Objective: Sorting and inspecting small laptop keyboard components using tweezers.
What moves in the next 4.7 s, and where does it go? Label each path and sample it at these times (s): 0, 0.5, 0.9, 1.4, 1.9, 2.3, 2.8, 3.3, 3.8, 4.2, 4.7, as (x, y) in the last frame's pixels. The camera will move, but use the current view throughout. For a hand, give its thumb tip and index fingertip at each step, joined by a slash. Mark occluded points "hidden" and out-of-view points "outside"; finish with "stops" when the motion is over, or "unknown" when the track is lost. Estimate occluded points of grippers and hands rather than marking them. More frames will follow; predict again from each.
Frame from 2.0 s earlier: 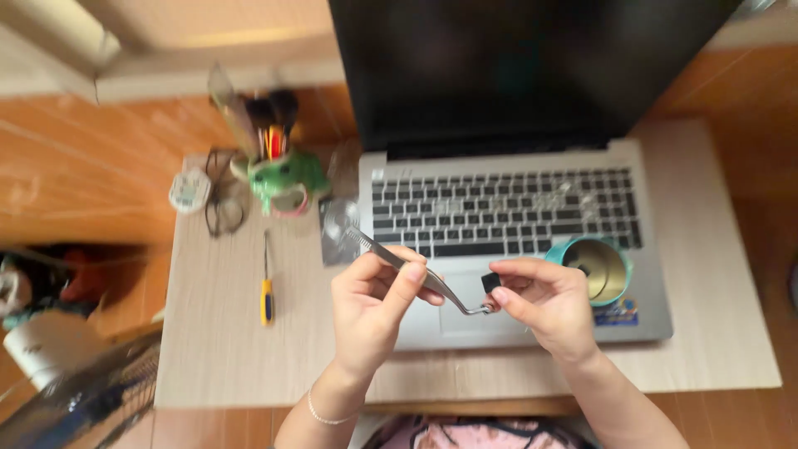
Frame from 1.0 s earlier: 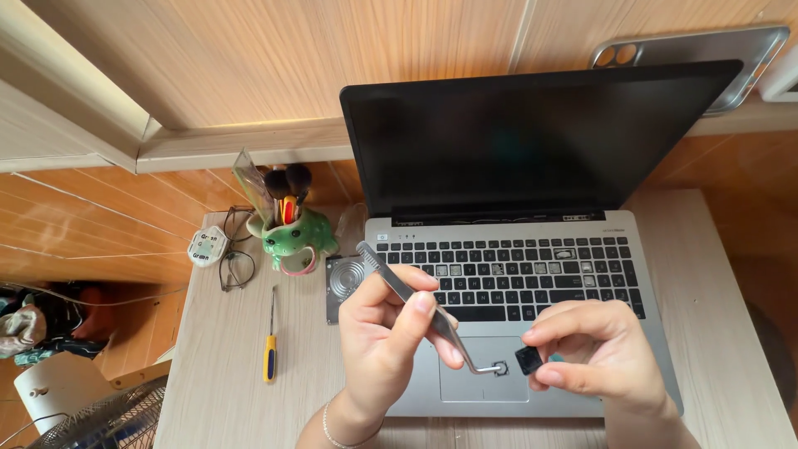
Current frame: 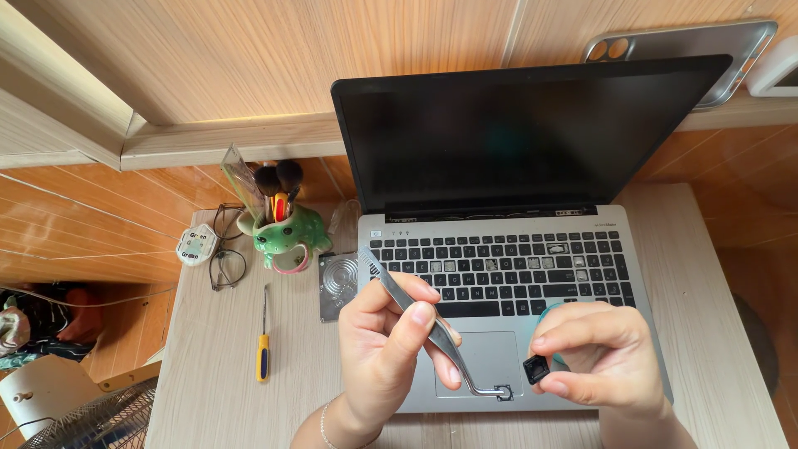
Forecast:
curved metal tweezers: (433, 328) (433, 325) (431, 317) (418, 326) (429, 324) (434, 315) (432, 310) (432, 309) (414, 310) (372, 298) (373, 323)
black square keycap: (536, 369) (532, 366) (522, 364) (530, 369) (517, 359) (510, 356) (510, 357) (509, 357) (510, 352) (490, 333) (493, 334)
small inner key hinge clip: (504, 392) (505, 385) (505, 373) (500, 385) (513, 374) (509, 362) (505, 360) (504, 358) (499, 357) (420, 336) (415, 359)
left hand: (421, 310)/(432, 299) (424, 308)/(432, 295) (427, 305)/(434, 294) (410, 316)/(416, 300) (432, 320)/(439, 304) (443, 314)/(449, 300) (444, 311)/(450, 297) (445, 310)/(451, 296) (424, 310)/(430, 294) (374, 294)/(378, 285) (380, 321)/(384, 314)
right hand: (550, 388)/(539, 349) (545, 388)/(539, 348) (537, 386)/(532, 342) (552, 387)/(534, 348) (527, 382)/(526, 342) (519, 373)/(521, 339) (520, 374)/(517, 343) (516, 376)/(515, 343) (520, 373)/(519, 337) (499, 353)/(495, 319) (490, 363)/(485, 353)

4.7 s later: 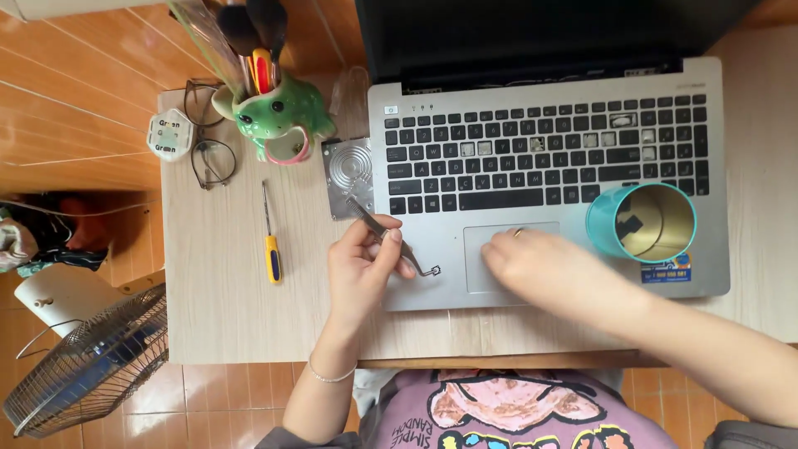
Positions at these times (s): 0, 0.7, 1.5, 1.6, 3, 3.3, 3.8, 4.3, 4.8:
curved metal tweezers: (385, 236) (424, 233) (446, 251) (465, 254) (471, 265) (465, 267) (462, 258) stops
small inner key hinge clip: (435, 271) (449, 244) (460, 239) (460, 239) (460, 239) (460, 239) hidden hidden hidden
black square key hinge frame: hidden (488, 258) hidden hidden hidden (501, 243) (542, 276) (567, 294) (579, 324)
left hand: (395, 233)/(398, 226) (415, 248)/(412, 239) (418, 262)/(413, 248) (431, 266)/(427, 252) (418, 271)/(434, 243) (420, 270)/(433, 241) (452, 258)/(455, 246) (444, 257)/(450, 238) (543, 362)/(549, 355)
right hand: (515, 271)/(510, 260) (526, 254)/(524, 232) (494, 270)/(492, 260) (497, 271)/(496, 260) (498, 261)/(500, 255) (507, 250)/(511, 247) (557, 269)/(543, 274) (582, 287)/(567, 294) (593, 318)/(585, 314)

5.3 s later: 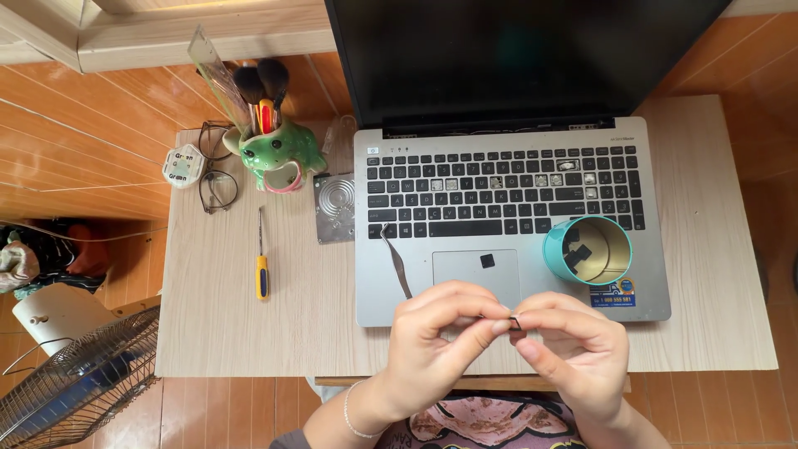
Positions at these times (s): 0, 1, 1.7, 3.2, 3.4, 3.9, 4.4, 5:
small inner key hinge clip: hidden (499, 316) hidden (497, 245) (501, 253) (511, 244) stops
black square key hinge frame: (515, 323) (505, 318) hidden (514, 237) stops
left hand: (501, 325)/(505, 314) (490, 324)/(495, 293) (503, 272)/(514, 251) (482, 255)/(484, 243) (484, 262)/(484, 256) (502, 257)/(501, 257) (499, 249)/(499, 249) (491, 246)/(492, 250)
right hand: (524, 340)/(517, 324) (517, 323)/(516, 315) (546, 236)/(513, 233) (542, 243)/(519, 242) (533, 244)/(512, 243) (535, 248)/(517, 240) (533, 242)/(523, 232) (531, 246)/(523, 246)

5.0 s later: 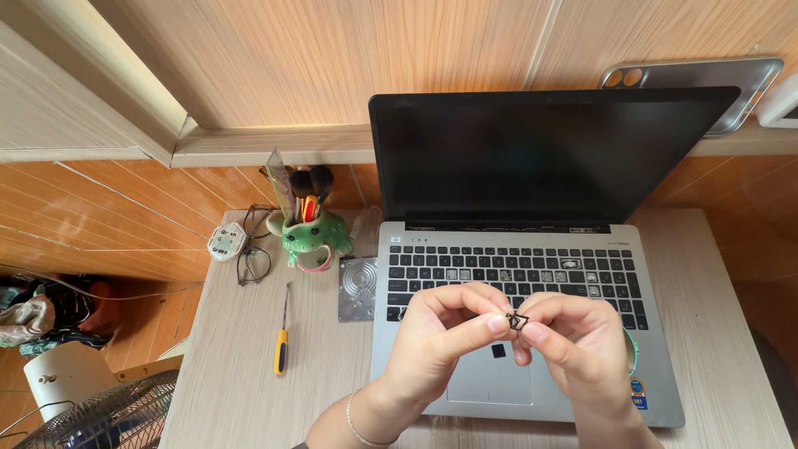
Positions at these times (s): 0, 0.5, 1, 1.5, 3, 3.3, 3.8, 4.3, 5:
small inner key hinge clip: (511, 321) (498, 315) (513, 326) (514, 317) (530, 320) (528, 323) (521, 318) (518, 318) (537, 319)
black square key hinge frame: (519, 322) (527, 322) (518, 317) (518, 308) (534, 317) (536, 322) (528, 318) (523, 319) (544, 318)
left hand: (498, 322)/(499, 325) (487, 315)/(490, 315) (505, 329)/(504, 319) (501, 319)/(503, 315) (517, 331)/(516, 318) (510, 331)/(518, 318) (511, 325)/(510, 322) (511, 324)/(504, 324) (519, 319)/(530, 321)
right hand: (533, 327)/(526, 326) (543, 327)/(534, 334) (526, 326)/(522, 323) (526, 322)/(521, 315) (534, 325)/(531, 320) (545, 327)/(540, 325) (531, 325)/(529, 327) (523, 329)/(527, 325) (546, 322)/(547, 323)

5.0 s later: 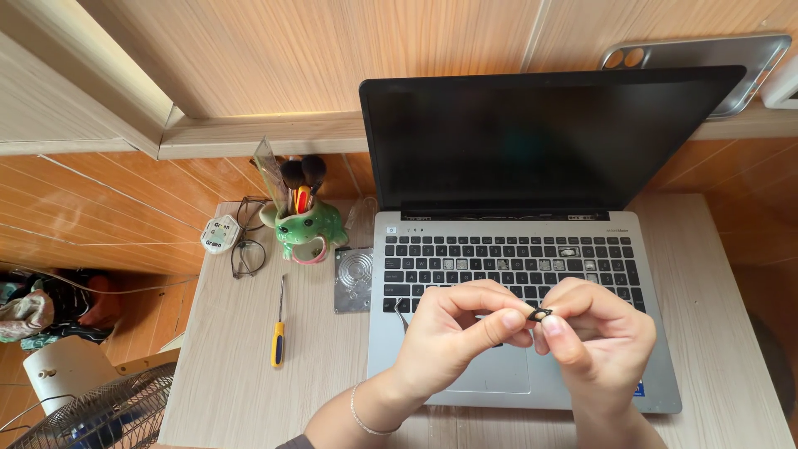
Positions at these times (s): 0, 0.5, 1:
black square key hinge frame: (542, 314) (539, 321) (525, 317)
left hand: (516, 316)/(528, 317) (523, 333)/(519, 328) (512, 326)/(507, 326)

